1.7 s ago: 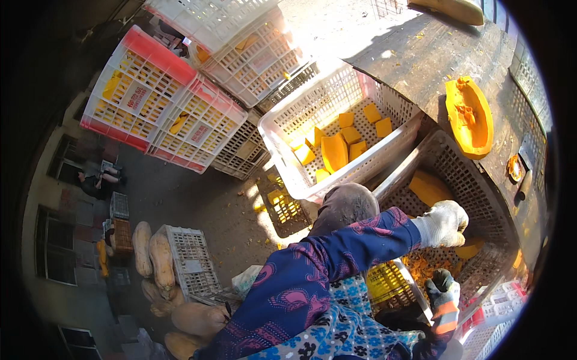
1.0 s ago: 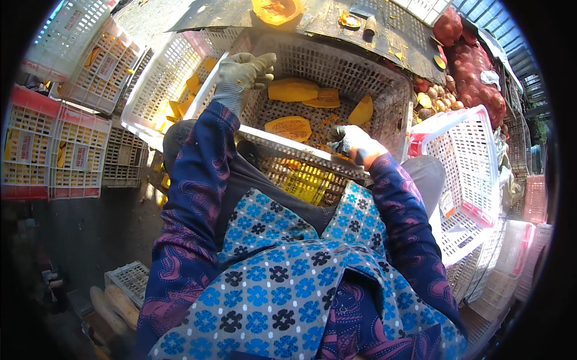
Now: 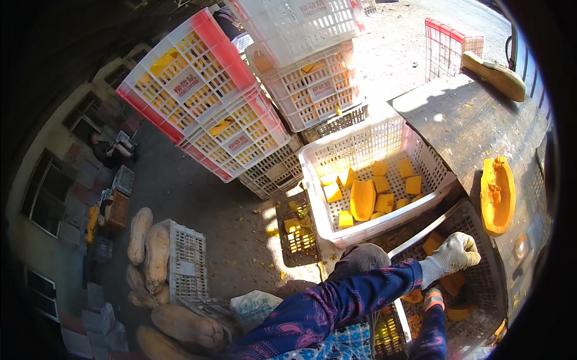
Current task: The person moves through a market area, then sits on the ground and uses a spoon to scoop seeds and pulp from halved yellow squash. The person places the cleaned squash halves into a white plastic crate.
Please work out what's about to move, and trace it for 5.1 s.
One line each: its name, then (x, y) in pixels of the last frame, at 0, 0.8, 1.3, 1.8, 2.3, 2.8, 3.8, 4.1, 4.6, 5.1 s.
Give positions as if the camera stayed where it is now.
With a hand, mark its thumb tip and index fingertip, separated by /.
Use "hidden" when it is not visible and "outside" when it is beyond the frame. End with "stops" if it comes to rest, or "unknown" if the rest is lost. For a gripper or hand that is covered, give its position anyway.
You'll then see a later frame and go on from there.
long yellow squash half: (433, 243) (433, 248) (434, 251) (424, 279) (450, 277) (451, 273) (445, 299) (408, 323) (389, 323) (387, 324)
round metal scoop: (521, 247) (521, 247) (521, 247) (521, 247) (521, 247) (521, 247) (483, 291) (454, 319) (431, 302) (410, 320)
left hand: (477, 259)/(472, 259) (473, 238)/(470, 238) (474, 262)/(472, 262) (463, 226)/(462, 230) (455, 259)/(453, 256) (462, 262)/(466, 259) (447, 296)/(454, 292) (409, 324)/(417, 318) (397, 327)/(407, 305) (393, 328)/(404, 303)
right hand: (426, 293)/(429, 289) (448, 260)/(456, 254) (441, 282)/(446, 278) (428, 293)/(430, 287) (441, 304)/(450, 291) (517, 261)/(522, 255) (483, 289)/(491, 282) (452, 316)/(460, 312) (428, 302)/(437, 294) (408, 320)/(414, 311)

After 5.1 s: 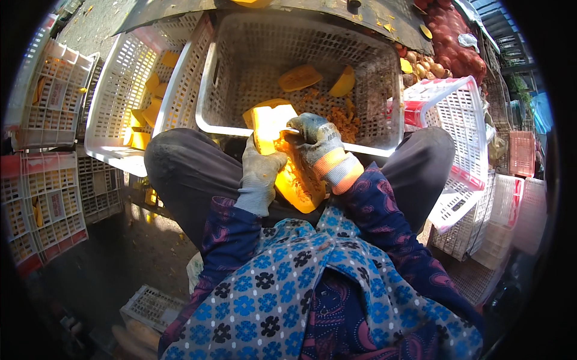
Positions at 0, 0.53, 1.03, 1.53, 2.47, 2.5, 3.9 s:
long yellow squash half: (288, 159) (286, 160) (282, 164) (268, 121) (290, 139) stops
round metal scoop: (290, 133) (290, 137) (283, 148) (330, 107) (324, 96) (323, 97) (305, 96)
left hand: (288, 157)/(270, 131) (286, 159)/(267, 130) (268, 139)/(268, 125) (233, 112)/(232, 106) (273, 155)/(263, 133) (274, 156)/(264, 132) (280, 154)/(268, 131)
right hand: (289, 136)/(285, 124) (290, 144)/(286, 132) (283, 155)/(277, 146) (323, 106)/(319, 102) (324, 95)/(326, 89) (319, 100)/(323, 93) (301, 101)/(303, 95)

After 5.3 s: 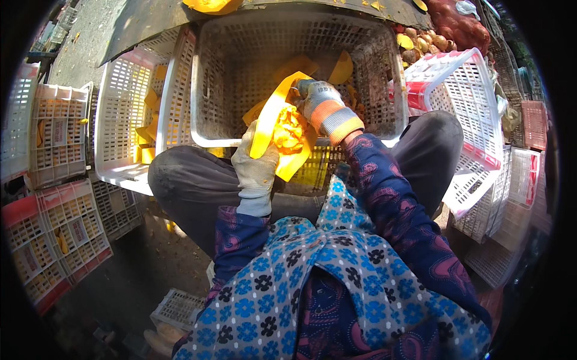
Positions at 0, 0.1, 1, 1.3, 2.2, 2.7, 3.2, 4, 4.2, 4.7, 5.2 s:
long yellow squash half: (284, 128) (279, 125) (295, 122) (282, 124) (295, 129) (302, 131) (301, 129) (295, 113) (290, 107) (269, 94) (267, 106)
round metal scoop: (296, 92) (286, 115) (299, 92) (281, 93) (276, 93) (290, 92) (316, 83) (311, 95) (314, 85) (277, 99) (286, 109)
left hand: (268, 141)/(261, 124) (266, 140)/(258, 122) (286, 116)/(278, 101) (271, 99)/(266, 92) (276, 109)/(266, 93) (291, 107)/(283, 86) (288, 111)/(282, 97) (282, 92)/(271, 77) (268, 79)/(263, 75) (254, 76)/(246, 71) (248, 109)/(236, 91)
right hand: (294, 106)/(291, 97) (292, 124)/(287, 118) (290, 94)/(291, 81) (277, 94)/(280, 78) (271, 92)/(282, 96) (285, 89)/(295, 88) (311, 89)/(314, 84) (301, 90)/(300, 89) (308, 90)/(307, 83) (280, 98)/(284, 80) (285, 122)/(289, 112)

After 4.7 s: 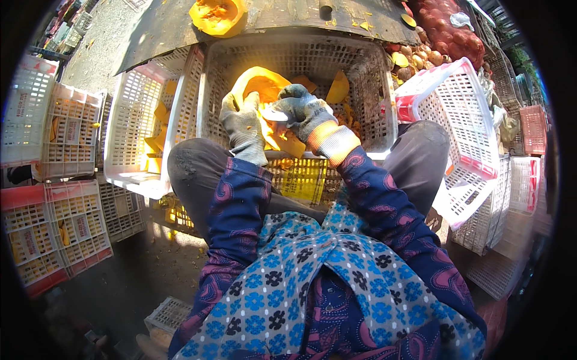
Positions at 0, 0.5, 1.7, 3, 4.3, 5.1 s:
long yellow squash half: (267, 110) (266, 122) (279, 140) (278, 133) (268, 141) (278, 139)
round metal scoop: (274, 114) (283, 125) (298, 114) (308, 114) (281, 131) (324, 104)
left hand: (254, 93)/(247, 89) (249, 124)/(239, 107) (267, 154)/(264, 140) (257, 146)/(249, 128) (253, 164)/(243, 144) (255, 165)/(245, 144)
right hand: (276, 114)/(280, 98) (282, 136)/(285, 128) (290, 113)/(291, 107) (304, 110)/(310, 106) (274, 125)/(281, 121) (320, 104)/(327, 100)

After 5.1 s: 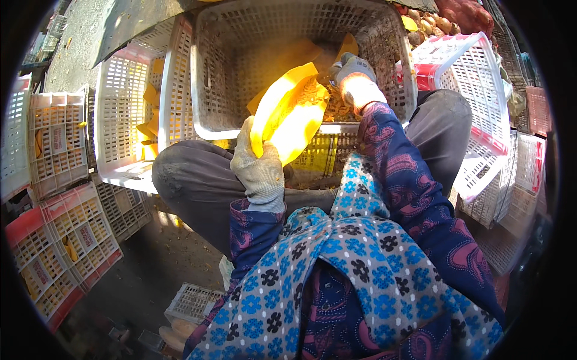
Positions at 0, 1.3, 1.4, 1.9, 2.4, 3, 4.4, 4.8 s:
long yellow squash half: (290, 113) (289, 114) (284, 111) (293, 120) (292, 108) (281, 113) (281, 119) (263, 103)
round metal scoop: (337, 70) (346, 72) (331, 76) (361, 79) (325, 84) (305, 96) (314, 81) (306, 97)
left hand: (265, 146)/(252, 122) (264, 146)/(248, 123) (261, 144)/(246, 120) (263, 147)/(249, 124) (272, 137)/(260, 112) (264, 141)/(252, 118) (254, 146)/(251, 130) (243, 112)/(238, 109)
right hand: (333, 71)/(339, 66) (346, 65)/(353, 64) (326, 72)/(333, 71) (352, 68)/(356, 68) (319, 77)/(327, 77) (297, 89)/(303, 85) (311, 78)/(305, 67) (299, 85)/(300, 85)

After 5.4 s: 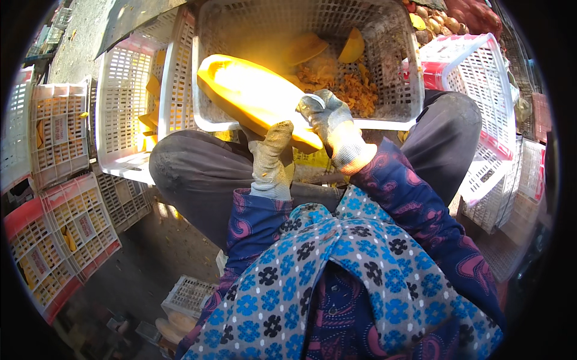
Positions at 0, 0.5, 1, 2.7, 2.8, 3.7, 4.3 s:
long yellow squash half: (258, 101) (282, 122) (298, 116) (303, 135) (304, 135) (302, 131) (295, 131)
round metal scoop: (309, 108) (325, 126) (318, 114) (332, 103) (333, 102) (340, 83) (320, 94)
left hand: (281, 125)/(263, 105) (258, 129)/(273, 110) (306, 152)/(282, 124) (292, 152)/(276, 134) (292, 153)/(277, 135) (281, 148)/(273, 130) (279, 147)/(274, 131)
right hand: (296, 111)/(298, 109) (311, 112)/(313, 115) (311, 102)/(311, 105) (323, 98)/(330, 94) (326, 95)/(333, 91) (333, 71)/(334, 67) (313, 88)/(316, 75)

